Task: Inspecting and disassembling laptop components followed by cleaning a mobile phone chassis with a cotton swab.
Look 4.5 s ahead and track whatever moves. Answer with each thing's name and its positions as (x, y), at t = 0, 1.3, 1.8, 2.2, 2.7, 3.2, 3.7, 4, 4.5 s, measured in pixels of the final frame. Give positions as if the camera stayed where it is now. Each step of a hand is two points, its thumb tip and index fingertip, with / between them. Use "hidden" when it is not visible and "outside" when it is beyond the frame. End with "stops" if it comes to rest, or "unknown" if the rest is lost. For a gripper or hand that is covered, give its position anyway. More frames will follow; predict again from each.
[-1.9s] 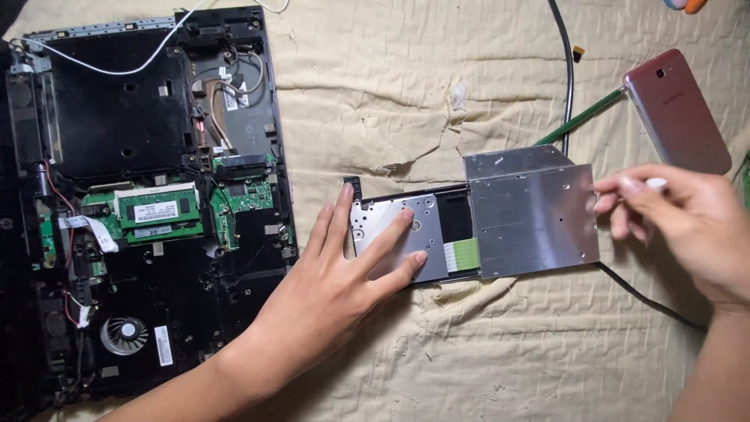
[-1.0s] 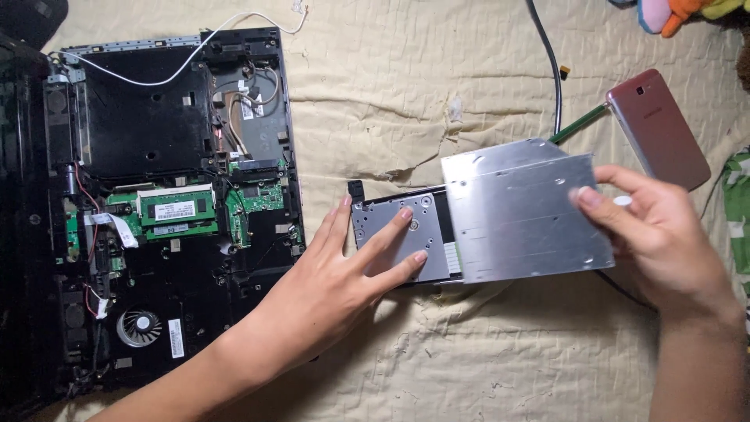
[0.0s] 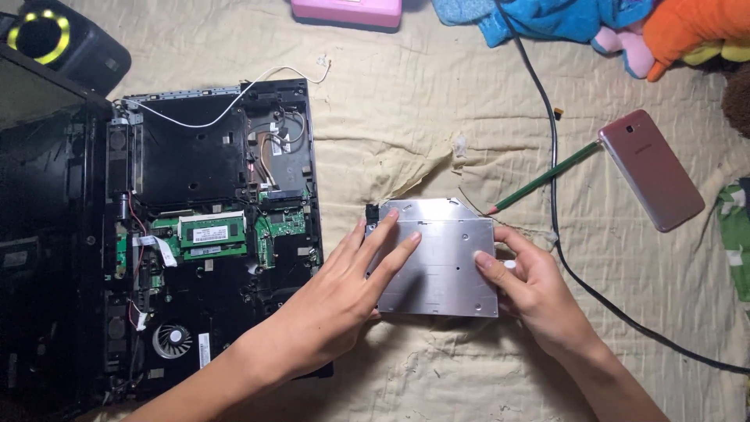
silver optical disc drive: (434, 260) (721, 138) (692, 125) (677, 154) stops
pink Samsung phone chassis: (652, 170) (652, 170) (652, 175) (680, 184) (484, 248) (447, 253) stops
dark phone display panel: hidden hidden hidden hidden (476, 246) (447, 253) (446, 250) (439, 253) (427, 257)
white pen-shaped tool: (510, 265) outside (707, 202) (719, 225) (578, 237) (595, 256) (543, 244) (537, 244) (442, 322)
left hand: (356, 305)/(417, 238) (410, 324)/(413, 259) (408, 322)/(409, 259) (406, 321)/(410, 257) (390, 276)/(387, 211) (391, 292)/(400, 234) (394, 288)/(402, 229) (394, 287)/(400, 228) (393, 278)/(396, 219)
right hand: (479, 258)/(469, 245) outside (638, 209)/(711, 165) (691, 223)/(688, 218) (548, 232)/(522, 215) (563, 240)/(539, 249) (528, 228)/(515, 243) (528, 227)/(510, 244) (468, 326)/(449, 320)

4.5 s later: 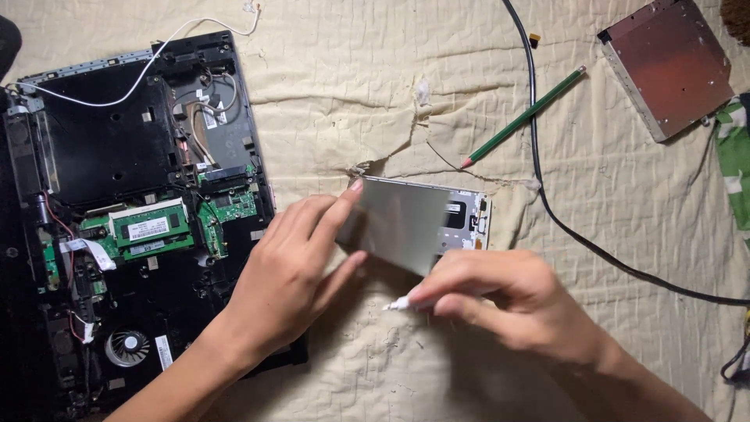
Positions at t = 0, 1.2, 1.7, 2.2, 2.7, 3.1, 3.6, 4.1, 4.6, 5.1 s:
dark phone display panel: (395, 227) (178, 168) (161, 177) stops
white pen-shaped tool: (410, 301) (563, 229) (541, 190) (530, 197) (529, 192) (527, 192) (511, 185) (514, 189) (517, 192) (516, 196)
left hand: (361, 255)/(354, 189) (175, 194)/(121, 138) (387, 293)/(394, 231) (382, 286)/(392, 229) (379, 286)/(391, 232) (378, 287)/(390, 232) (377, 284)/(390, 234) (378, 286)/(391, 238) (377, 288)/(389, 237) (371, 286)/(379, 238)
right hand: (440, 304)/(419, 298) (526, 240)/(529, 223) (515, 172)/(529, 190) (504, 184)/(521, 195) (504, 172)/(518, 191) (508, 169)/(521, 190) (488, 189)/(487, 186) (492, 202)/(475, 169) (497, 194)/(497, 158) (496, 186)/(488, 162)

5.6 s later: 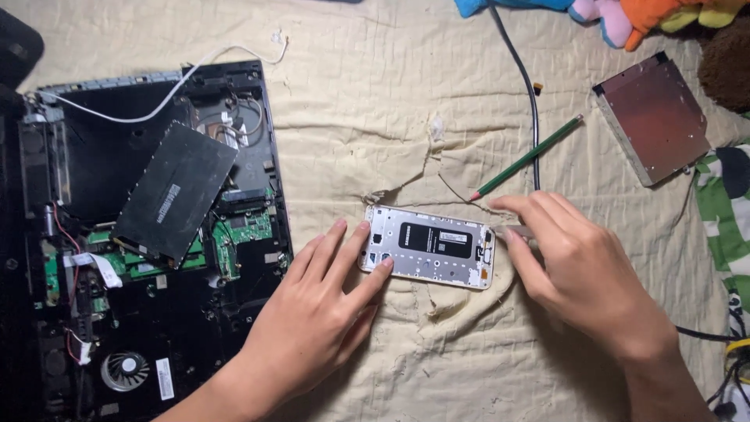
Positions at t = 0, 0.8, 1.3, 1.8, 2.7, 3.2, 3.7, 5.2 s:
white pen-shaped tool: (518, 232) (527, 226) (530, 226) (549, 225) (508, 225) (532, 238) (534, 244) (519, 243)
right hand: (505, 232)/(495, 203) (508, 229)/(502, 212) (510, 225)/(499, 212) (516, 231)/(526, 229) (499, 232)/(498, 224) (519, 243)/(516, 240) (529, 248)/(524, 244) (503, 250)/(492, 216)

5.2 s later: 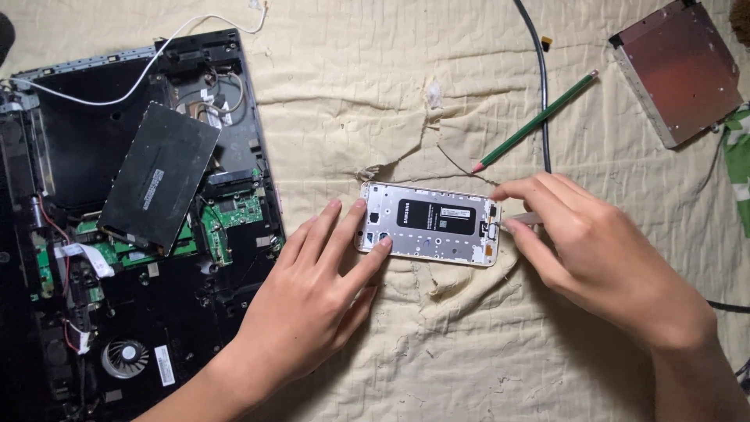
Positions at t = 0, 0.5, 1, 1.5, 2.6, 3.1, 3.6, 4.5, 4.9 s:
white pen-shaped tool: (525, 219) (502, 223) (500, 221) (529, 222) (528, 218) (535, 212) (539, 212) (530, 226) (547, 237)
right hand: (508, 227)/(496, 192) (503, 229)/(483, 183) (508, 230)/(492, 193) (512, 232)/(497, 192) (505, 227)/(492, 196) (514, 221)/(500, 188) (521, 219)/(507, 189) (515, 232)/(501, 187) (524, 246)/(514, 216)

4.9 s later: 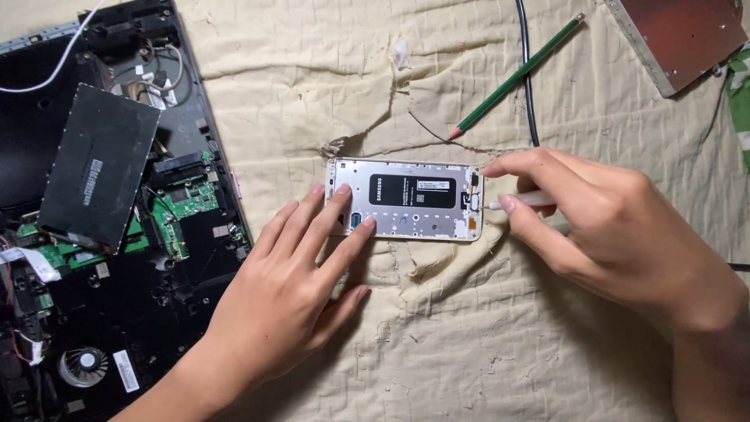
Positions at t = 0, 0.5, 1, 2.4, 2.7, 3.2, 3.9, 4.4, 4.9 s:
white pen-shaped tool: (525, 200) (407, 270) (377, 285) (487, 209) (493, 207) (489, 207) (484, 206) (495, 208) (489, 209)
left hand: (370, 291)/(372, 219) (372, 301)/(358, 252) (365, 289)/(349, 269) (391, 290)/(392, 227) (390, 288)/(392, 229) (387, 289)/(388, 232) stops
right hand: (501, 212)/(489, 180) (422, 282)/(412, 264) (393, 296)/(382, 284) (497, 222)/(494, 212) (498, 212)/(501, 206) (485, 204)/(474, 184) (485, 213)/(477, 184) (486, 216)/(473, 180) (496, 210)/(484, 185)

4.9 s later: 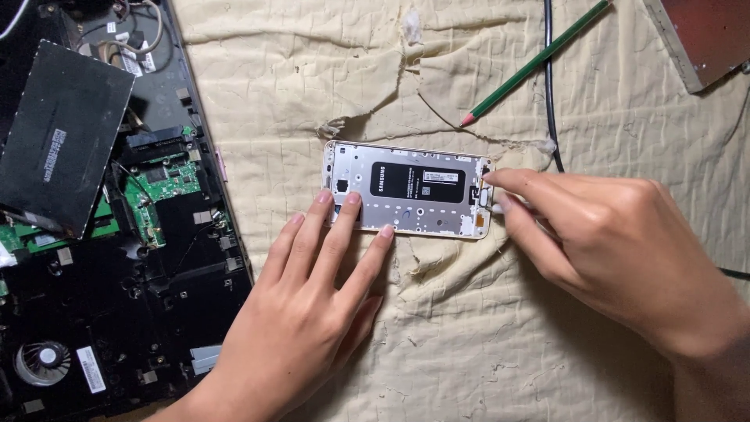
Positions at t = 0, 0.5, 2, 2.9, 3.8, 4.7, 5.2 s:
white pen-shaped tool: (502, 209) (510, 212) (528, 214) (518, 212) (523, 222) (521, 214) (519, 213)
right hand: (510, 211)/(497, 182) (506, 233)/(468, 178) (511, 229)/(495, 192) (508, 228)/(483, 187) (501, 239)/(493, 196) (509, 230)/(496, 191) (506, 231)/(488, 189)

